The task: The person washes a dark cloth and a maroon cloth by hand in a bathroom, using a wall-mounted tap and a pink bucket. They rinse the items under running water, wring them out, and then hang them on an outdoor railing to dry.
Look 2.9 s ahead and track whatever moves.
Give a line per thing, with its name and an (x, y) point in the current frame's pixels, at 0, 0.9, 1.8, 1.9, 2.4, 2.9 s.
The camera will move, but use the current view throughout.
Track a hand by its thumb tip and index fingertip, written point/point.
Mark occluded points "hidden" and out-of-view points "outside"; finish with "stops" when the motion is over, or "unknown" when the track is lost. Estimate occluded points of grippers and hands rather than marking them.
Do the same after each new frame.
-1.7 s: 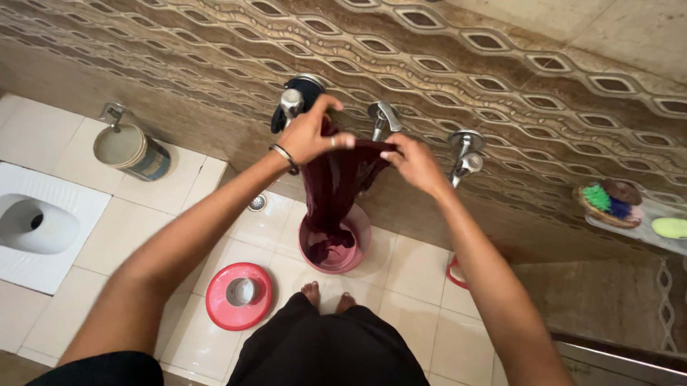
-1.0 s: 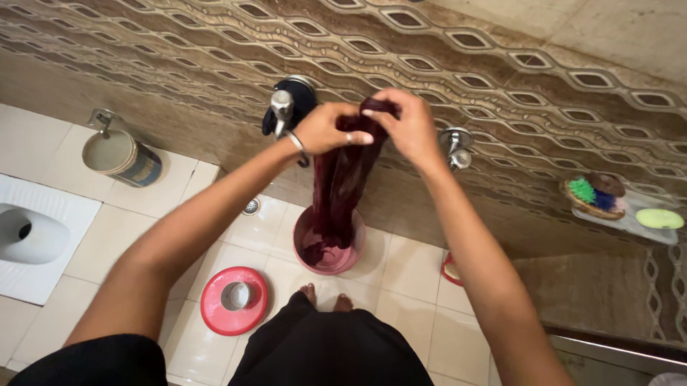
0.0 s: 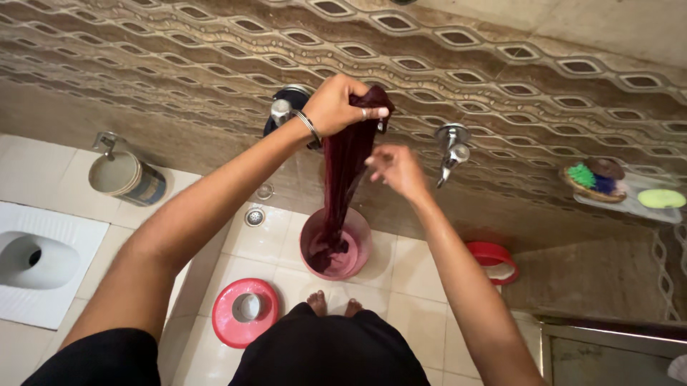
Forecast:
maroon fringed cloth: (346, 166) (362, 137) (370, 146) (371, 145) (361, 128) (348, 128)
left hand: (384, 111)/(369, 108) (404, 43)/(388, 50) (424, 44)/(413, 58) (417, 38)/(407, 52) (392, 2)/(385, 19) outside
right hand: (375, 154)/(374, 151) (375, 171)/(385, 167) (368, 188)/(378, 185) (376, 179)/(378, 174) (374, 188)/(377, 185) (383, 185)/(385, 176)

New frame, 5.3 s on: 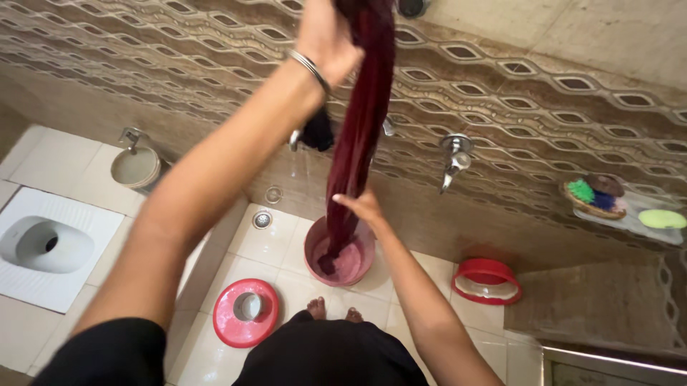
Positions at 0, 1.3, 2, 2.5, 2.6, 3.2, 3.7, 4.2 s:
maroon fringed cloth: (360, 129) (363, 198) (353, 206) (359, 187) (358, 191) (356, 199) (347, 215) (341, 224)
left hand: outside (359, 181)/(368, 172) (350, 200)/(352, 189) (350, 183)/(352, 172) (351, 191)/(351, 176) (361, 177)/(354, 164) (363, 177)/(359, 166) (396, 143)/(394, 121)
right hand: (337, 198)/(348, 177) (363, 209)/(370, 202) (355, 205)/(356, 186) (368, 187)/(367, 181) (369, 185)/(366, 177) (362, 195)/(370, 174) (349, 180)/(350, 177) (350, 181)/(352, 175)

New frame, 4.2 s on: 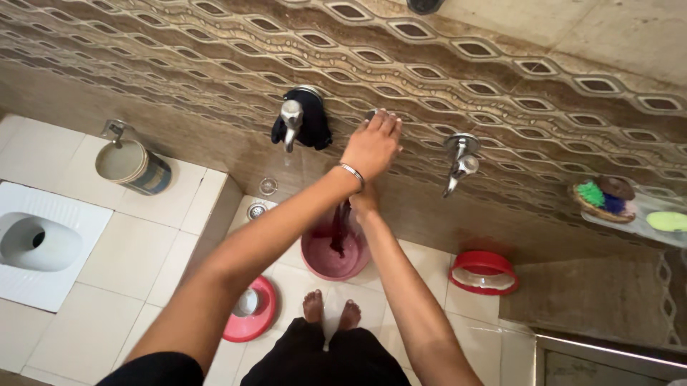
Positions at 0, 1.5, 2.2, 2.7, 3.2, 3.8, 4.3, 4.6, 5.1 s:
maroon fringed cloth: (340, 225) (377, 237) (362, 219) (330, 222) (333, 235) (359, 229) (361, 212) (328, 223) (354, 215)
left hand: (401, 146)/(399, 122) (361, 228)/(361, 219) (364, 224)/(372, 207) (285, 229)/(291, 228) (322, 216)/(338, 210) (341, 218)/(346, 210) (323, 211)/(332, 227) (320, 197)/(349, 205) (354, 207)/(349, 199)
right hand: (349, 181)/(352, 174) (393, 257)/(417, 242) (350, 232)/(353, 219) (352, 223)/(354, 206) (334, 246)/(336, 215) (374, 218)/(361, 217) (360, 210)/(373, 195) (311, 260)/(325, 222) (391, 203)/(363, 204)

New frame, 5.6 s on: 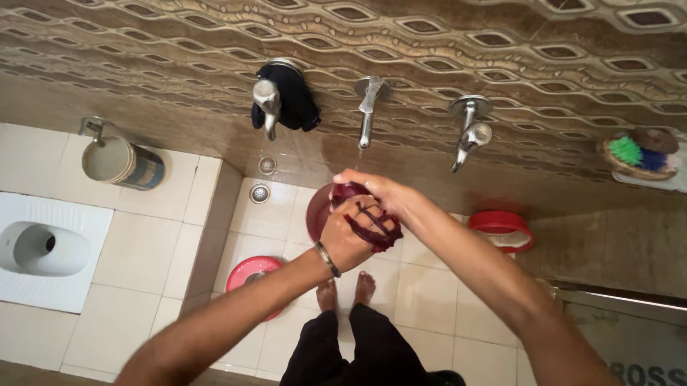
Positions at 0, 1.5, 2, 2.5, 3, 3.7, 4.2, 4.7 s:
maroon fringed cloth: (363, 212) (235, 180) (186, 188) (203, 171) (329, 209) (574, 273) (654, 271) (683, 260)
dark navy shorts: (292, 100) (292, 100) (267, 82) (185, 128) (363, 227) (583, 315) (642, 324) (659, 309)
grey printed door: (630, 343) (630, 343) (630, 343) (630, 343) (630, 343) (630, 343) outside outside
left hand: (384, 233)/(393, 224) (228, 184)/(243, 179) (166, 183)/(212, 175) (180, 159)/(221, 144) (320, 203)/(349, 203) (584, 274)/(581, 279) (672, 275)/(663, 273) outside
right hand: (340, 179)/(338, 197) (300, 123)/(313, 93) (291, 92)/(289, 63) (215, 189)/(202, 128) (354, 211)/(373, 177) outside outside outside

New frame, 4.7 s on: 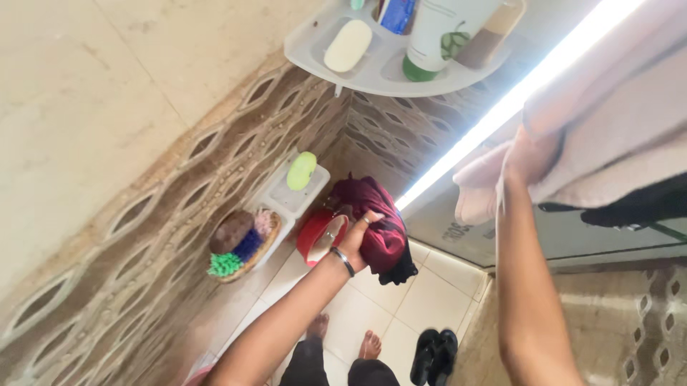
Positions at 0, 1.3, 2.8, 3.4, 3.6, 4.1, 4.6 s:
maroon fringed cloth: (372, 220) (450, 223) (636, 148) (627, 137) (630, 130) (648, 103) (668, 86)
dark navy shorts: (399, 266) (459, 263) (644, 170) (637, 157) (644, 148) outside outside
grey printed door: (574, 220) (630, 362) stops
left hand: (379, 214)/(388, 215) (458, 204)/(465, 225) (654, 139)/(644, 156) (642, 130)/(630, 147) (648, 121)/(636, 141) (664, 92)/(655, 113) (684, 73)/(677, 93)
right hand: (528, 121)/(550, 115) (478, 219)/(450, 221) (633, 161)/(641, 162) (623, 151)/(631, 150) (652, 144)/(645, 143) outside outside

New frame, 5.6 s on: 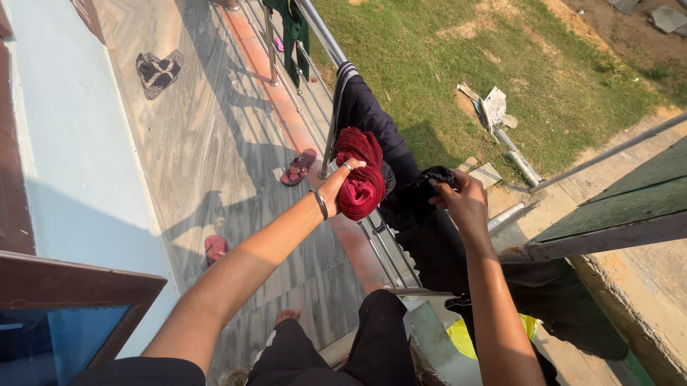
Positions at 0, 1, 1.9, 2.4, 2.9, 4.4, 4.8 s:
maroon fringed cloth: (360, 175) (296, 128) (186, 16) outside outside outside outside
dark navy shorts: (416, 196) (348, 143) (267, 1) outside outside outside outside
small black garment: (386, 178) (314, 171) (219, 37) (241, 7) outside outside outside
left hand: (361, 163)/(370, 172) (287, 127)/(302, 126) (173, 7)/(194, 11) outside outside outside outside
right hand: (432, 179)/(432, 177) (354, 110)/(353, 111) outside outside outside outside outside

